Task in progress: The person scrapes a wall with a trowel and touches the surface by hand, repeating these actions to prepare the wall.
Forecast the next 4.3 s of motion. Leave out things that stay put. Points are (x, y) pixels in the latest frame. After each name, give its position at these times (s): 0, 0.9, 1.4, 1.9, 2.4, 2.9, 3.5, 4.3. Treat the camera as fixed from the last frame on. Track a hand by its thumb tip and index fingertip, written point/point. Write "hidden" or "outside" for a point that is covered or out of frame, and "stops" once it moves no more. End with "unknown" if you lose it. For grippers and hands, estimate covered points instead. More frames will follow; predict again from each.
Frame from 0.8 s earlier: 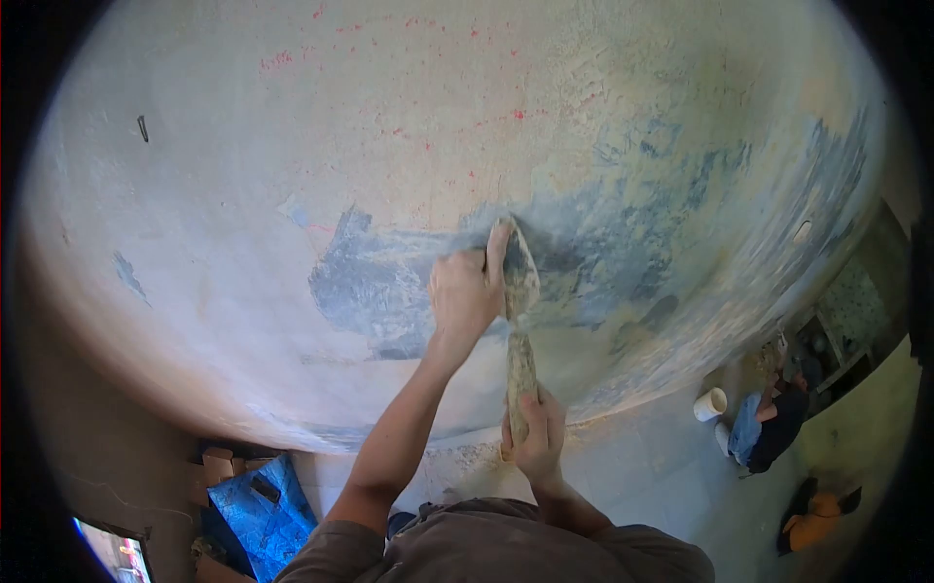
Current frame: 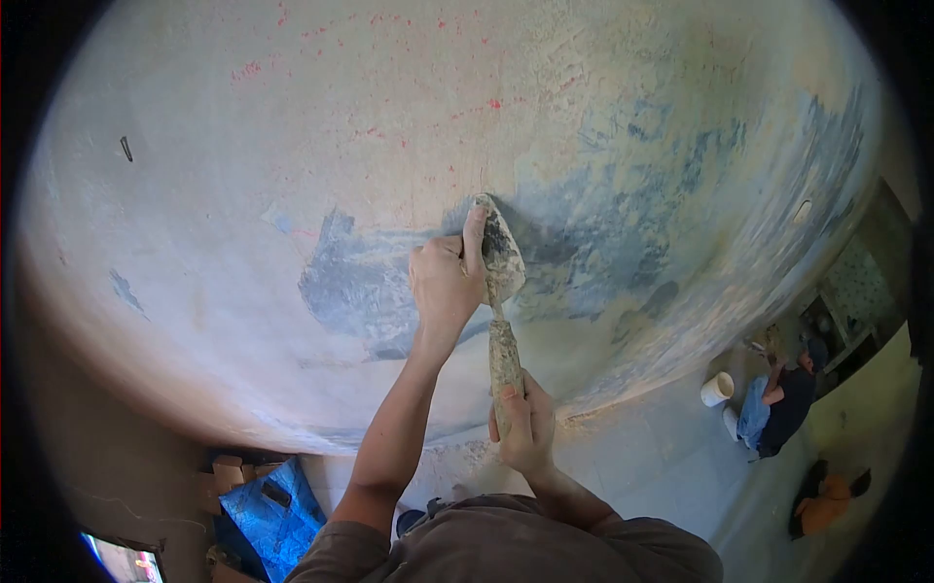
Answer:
pointed trowel with wooden handle: (499, 315) (521, 406) (484, 423) (515, 437) (521, 442) (519, 436) (520, 442) (510, 453)
left hand: (479, 215)/(466, 270) (429, 448)/(415, 439) (461, 422)/(470, 406) (471, 387)/(472, 403) (470, 384)/(473, 391) (470, 387)/(466, 393) (470, 398)/(455, 409) (466, 415)/(440, 426)
right hand: (509, 388)/(492, 398) (544, 446)/(544, 453) (520, 462)/(515, 456) (541, 475)/(535, 474) (546, 482)/(541, 479) (546, 472)/(542, 469) (551, 471)/(551, 477) (539, 484)/(545, 478)

